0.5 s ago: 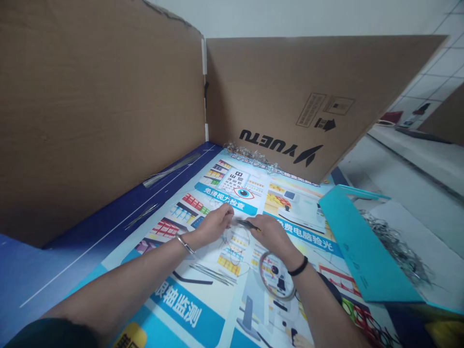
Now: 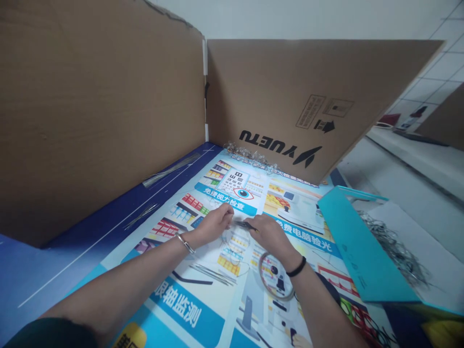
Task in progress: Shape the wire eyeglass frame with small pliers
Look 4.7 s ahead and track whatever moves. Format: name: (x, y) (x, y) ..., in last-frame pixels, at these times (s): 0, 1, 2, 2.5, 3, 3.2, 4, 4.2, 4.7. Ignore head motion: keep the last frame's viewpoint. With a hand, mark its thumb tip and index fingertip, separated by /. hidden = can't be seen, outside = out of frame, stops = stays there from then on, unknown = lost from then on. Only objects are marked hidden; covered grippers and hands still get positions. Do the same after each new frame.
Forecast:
left hand: (229, 215)/(232, 217) (239, 220)/(236, 216) (234, 225)/(235, 227) (233, 220)/(234, 223) stops
right hand: (252, 230)/(244, 223) (252, 224)/(247, 227) (252, 224)/(245, 222) (252, 225)/(250, 224) (255, 222)/(252, 221) stops

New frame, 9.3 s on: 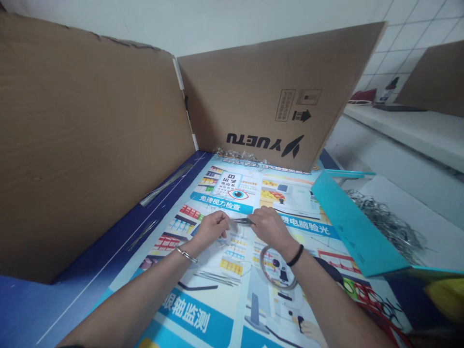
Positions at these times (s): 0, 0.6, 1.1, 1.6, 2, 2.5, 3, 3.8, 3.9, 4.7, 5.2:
small dark pliers: (246, 220) (248, 220) (254, 213) (250, 216) (250, 215) (251, 217) (252, 215) (252, 214) (253, 215) (247, 217) (253, 212)
thin wire eyeglass frame: (231, 231) (228, 229) (228, 227) (230, 227) (231, 229) (234, 230) (237, 231) (244, 226) (245, 226) (241, 227) (241, 220)
left hand: (228, 223)/(229, 226) (226, 217)/(226, 221) (226, 216)/(225, 219) (228, 216)/(227, 221) (231, 219)/(229, 225) (234, 221)/(232, 227) (236, 222)/(233, 225) (243, 226)/(247, 220) (242, 226)/(246, 223) (242, 224)/(240, 227) (239, 216)/(237, 222)
right hand: (255, 222)/(253, 225) (254, 223)/(250, 222) (249, 216)/(252, 221) (244, 223)/(248, 224) (243, 222)/(247, 222) (245, 221)/(246, 224) (246, 220)/(250, 224) (247, 220)/(251, 226) (247, 220)/(250, 225) (244, 222)/(246, 226) (249, 217)/(250, 216)

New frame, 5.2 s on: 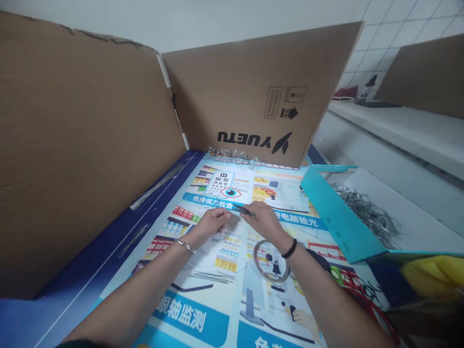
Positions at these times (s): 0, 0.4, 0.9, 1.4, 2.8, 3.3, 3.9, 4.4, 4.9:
thin wire eyeglass frame: (233, 218) (228, 220) (227, 221) (228, 223) stops
left hand: (232, 215)/(230, 220) (226, 210)/(227, 210) stops

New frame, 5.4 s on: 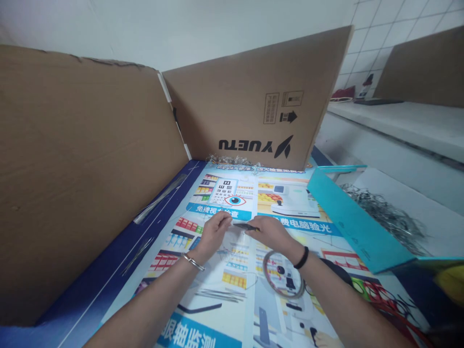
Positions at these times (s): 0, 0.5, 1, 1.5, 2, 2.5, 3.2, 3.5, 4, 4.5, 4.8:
thin wire eyeglass frame: (234, 238) (233, 241) (238, 247) (237, 246) (237, 248) (236, 242) (236, 241) (235, 242) (232, 244) (230, 245) (228, 243)
left hand: (229, 219)/(232, 223) (229, 221)/(232, 218) (231, 240)/(241, 232) (234, 240)/(237, 229) (247, 272)/(243, 272) (231, 238)/(229, 242) (230, 223)/(228, 228) (233, 225)/(230, 229) (227, 226)/(226, 227) stops

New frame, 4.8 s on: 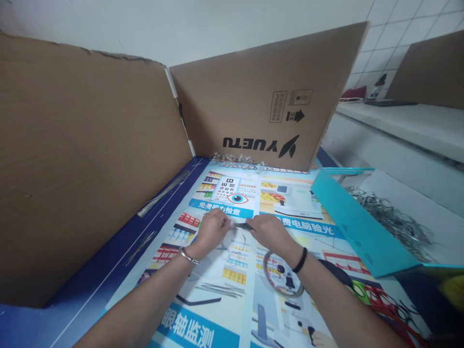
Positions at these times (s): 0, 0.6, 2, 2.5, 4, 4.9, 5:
small dark pliers: (246, 225) (246, 226) (252, 224) (250, 228) (256, 217) stops
thin wire eyeglass frame: (229, 240) (229, 239) (228, 240) (228, 237) (236, 232) stops
left hand: (227, 220)/(226, 226) (225, 219)/(226, 225) (235, 219)/(234, 221) stops
right hand: (253, 228)/(251, 228) (252, 229)/(249, 229) (253, 229)/(258, 226) (252, 234)/(257, 226) (253, 221)/(260, 220) stops

